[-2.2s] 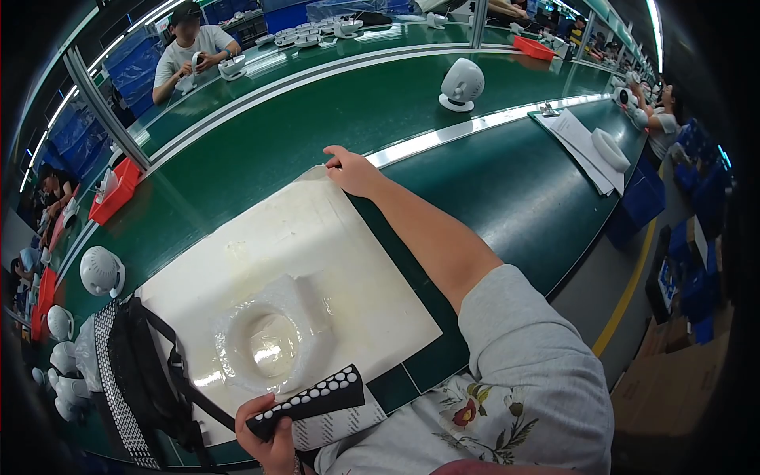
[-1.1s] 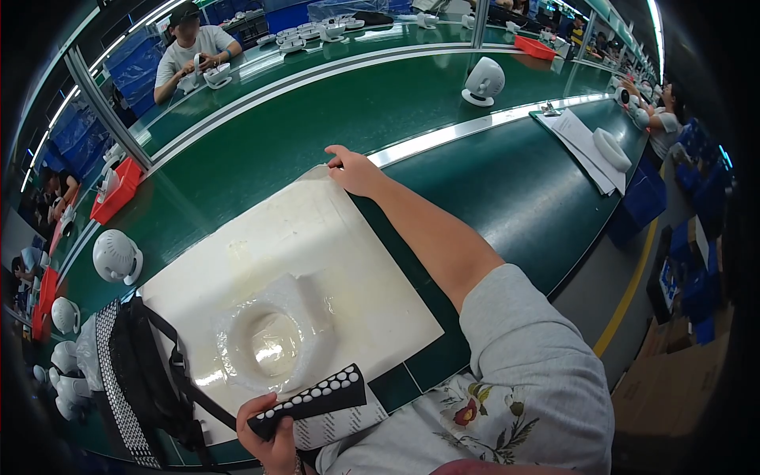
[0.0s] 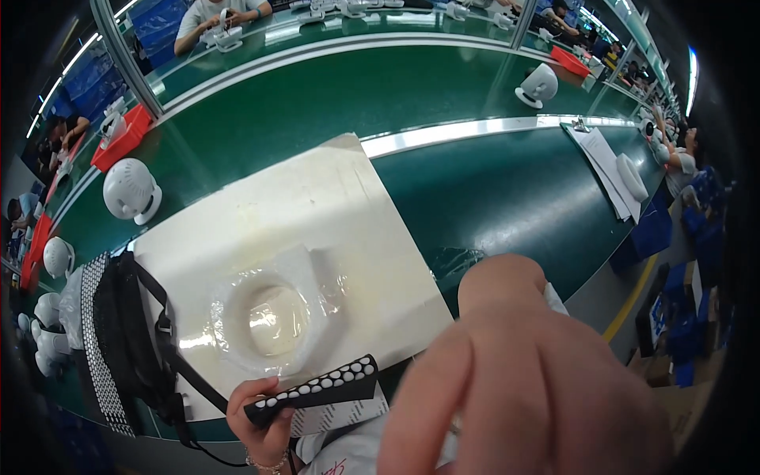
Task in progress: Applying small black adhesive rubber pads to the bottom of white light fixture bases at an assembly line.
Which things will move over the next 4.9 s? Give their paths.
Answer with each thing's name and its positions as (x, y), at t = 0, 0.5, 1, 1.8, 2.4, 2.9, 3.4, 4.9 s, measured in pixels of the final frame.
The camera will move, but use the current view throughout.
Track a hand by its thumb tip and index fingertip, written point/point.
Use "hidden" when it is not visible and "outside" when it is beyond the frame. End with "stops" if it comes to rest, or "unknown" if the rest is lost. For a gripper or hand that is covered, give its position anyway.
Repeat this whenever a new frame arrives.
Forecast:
black adhesive pad sheet: (317, 393) (314, 396) (314, 388) (281, 406) (265, 398) (275, 408) (286, 408) (290, 406)
white round light fixture: (132, 191) (132, 191) (132, 191) (132, 191) (164, 180) (171, 403) (200, 402) (236, 347)
left hand: (299, 407)/(273, 401) (292, 405)/(270, 403) (294, 400)/(273, 398) (262, 424)/(255, 398) (254, 407)/(243, 388) (258, 416)/(243, 403) (273, 421)/(252, 409) (275, 416)/(266, 419)
right hand: outside (559, 452)/outside (574, 421)/(430, 474) (197, 236)/(197, 218) (209, 155)/(205, 144) (237, 300)/(238, 271) (264, 336)/(267, 290) (329, 382)/(296, 384)

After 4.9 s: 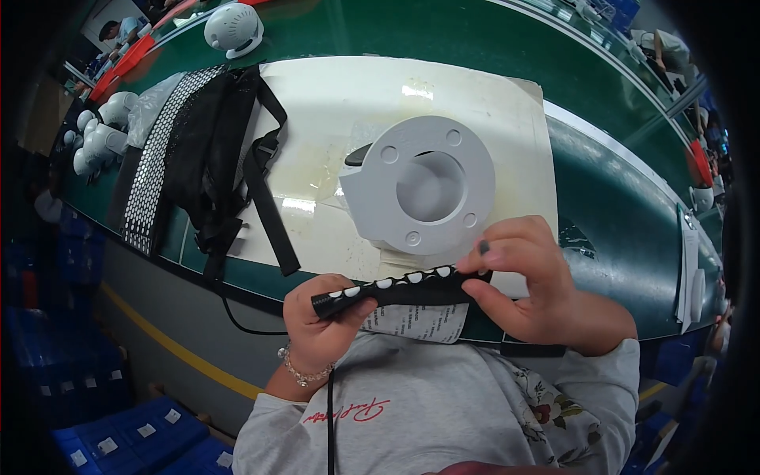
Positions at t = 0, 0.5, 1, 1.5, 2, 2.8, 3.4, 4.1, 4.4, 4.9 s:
black adhesive pad sheet: (401, 293) (401, 299) (423, 283) (438, 285) (446, 288) (446, 293) (449, 288) (436, 291) (432, 288) (459, 281)
small black rubber pad: hidden hidden (459, 139) (475, 147) (486, 142) hidden hidden (480, 135) (451, 143) (463, 138)
small black rubber pad: hidden hidden (458, 87) (433, 102) (414, 154) (431, 151) (431, 147) (425, 149) (389, 161) (401, 156)
small black rubber pad: (483, 247) (498, 151) (498, 40) (479, 105) (421, 79) (435, 236) (437, 232) (441, 235) (414, 241) (424, 239)
left hand: (374, 298)/(357, 297) (380, 306)/(364, 296) (395, 291)/(382, 273) (403, 293)/(399, 277) (416, 293)/(409, 276) (422, 294)/(413, 279) (429, 288)/(409, 278) (424, 284)/(413, 273) (412, 287)/(399, 279) (422, 284)/(403, 274)
right hand: (477, 282)/(488, 258) (452, 314)/(455, 318) (482, 139)/(505, 34) (485, 174)/(449, 90) (440, 156)/(424, 85) (443, 246)/(455, 236) (448, 233)/(451, 227) (447, 283)/(445, 254) (453, 281)/(459, 273) (494, 220)/(490, 210)

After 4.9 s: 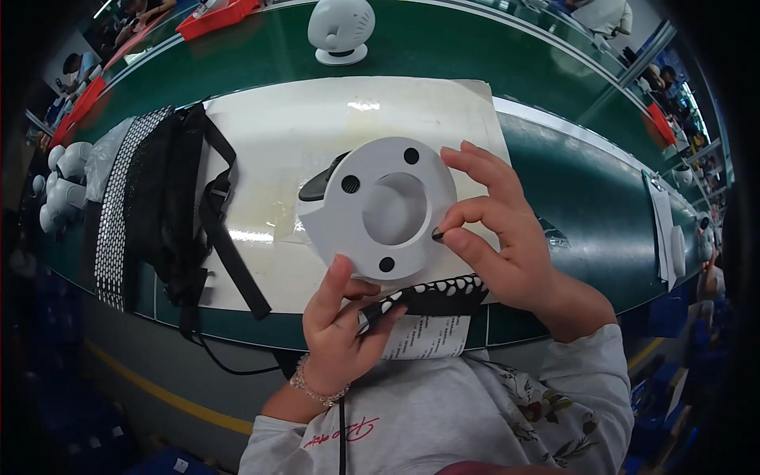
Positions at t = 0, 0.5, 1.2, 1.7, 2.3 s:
black adhesive pad sheet: (427, 299) (422, 303) (419, 315) (424, 312) (415, 307)
white round light fixture: (379, 209) (379, 212) (429, 93) (555, 71) (555, 71)
white round light fixture: (341, 28) (341, 28) (341, 28) (341, 28) (491, 10)
small black rubber pad: (411, 156) (414, 159) (462, 48) hidden hidden
small black rubber pad: (350, 184) (355, 187) (427, 53) hidden hidden
small black rubber pad: (386, 264) (388, 267) (459, 119) hidden hidden
left hand: (392, 308)/(371, 303) (392, 310)/(374, 301) (386, 323)/(370, 312) (389, 320)/(375, 315) (385, 315)/(368, 310)
right hand: (452, 238)/(447, 228) (459, 260)/(457, 238) (479, 103)/(467, 95) (494, 85)/(490, 84) (435, 57)/(438, 44)

